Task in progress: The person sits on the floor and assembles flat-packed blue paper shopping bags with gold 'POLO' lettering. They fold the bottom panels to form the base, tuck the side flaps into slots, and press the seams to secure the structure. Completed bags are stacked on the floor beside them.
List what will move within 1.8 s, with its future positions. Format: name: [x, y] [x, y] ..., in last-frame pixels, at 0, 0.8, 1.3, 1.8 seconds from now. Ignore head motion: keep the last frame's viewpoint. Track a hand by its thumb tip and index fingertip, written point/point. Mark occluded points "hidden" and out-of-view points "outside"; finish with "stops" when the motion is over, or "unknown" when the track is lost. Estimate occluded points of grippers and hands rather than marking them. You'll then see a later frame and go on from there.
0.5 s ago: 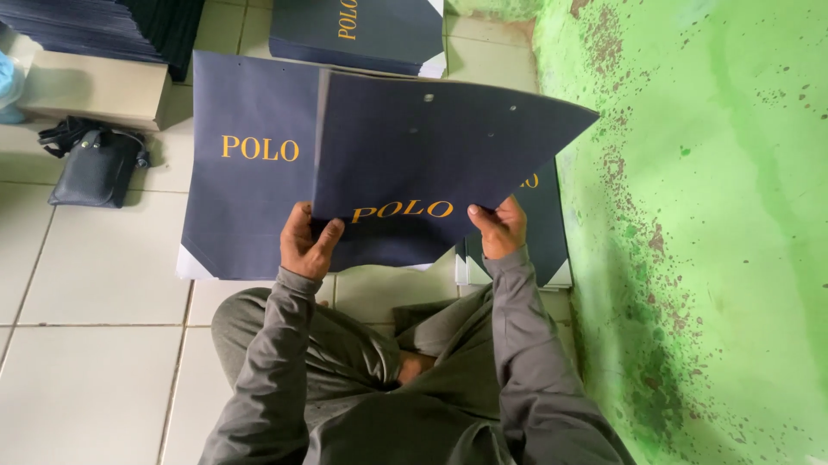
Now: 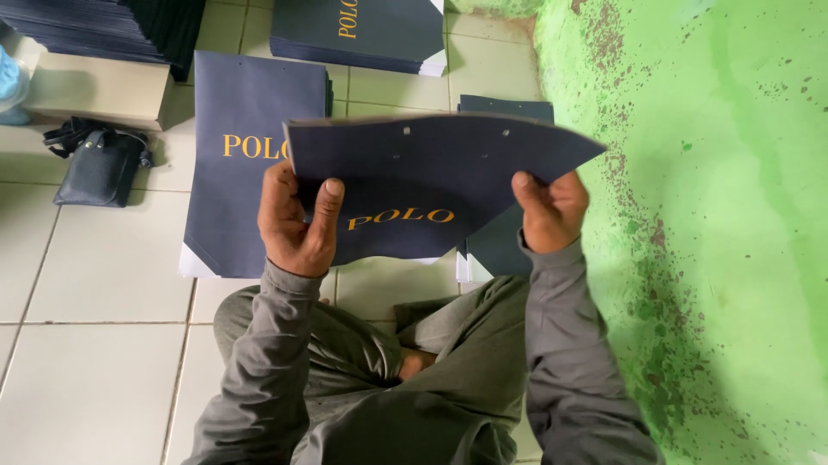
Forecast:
navy POLO paper bag: [420, 185] [407, 199] [403, 209] [405, 213]
left hand: [333, 181]/[317, 161] [334, 149]/[288, 128] [344, 131]/[298, 117] [333, 191]/[303, 122]
right hand: [517, 180]/[531, 151] [532, 166]/[560, 125] [468, 172]/[456, 142] [442, 142]/[423, 128]

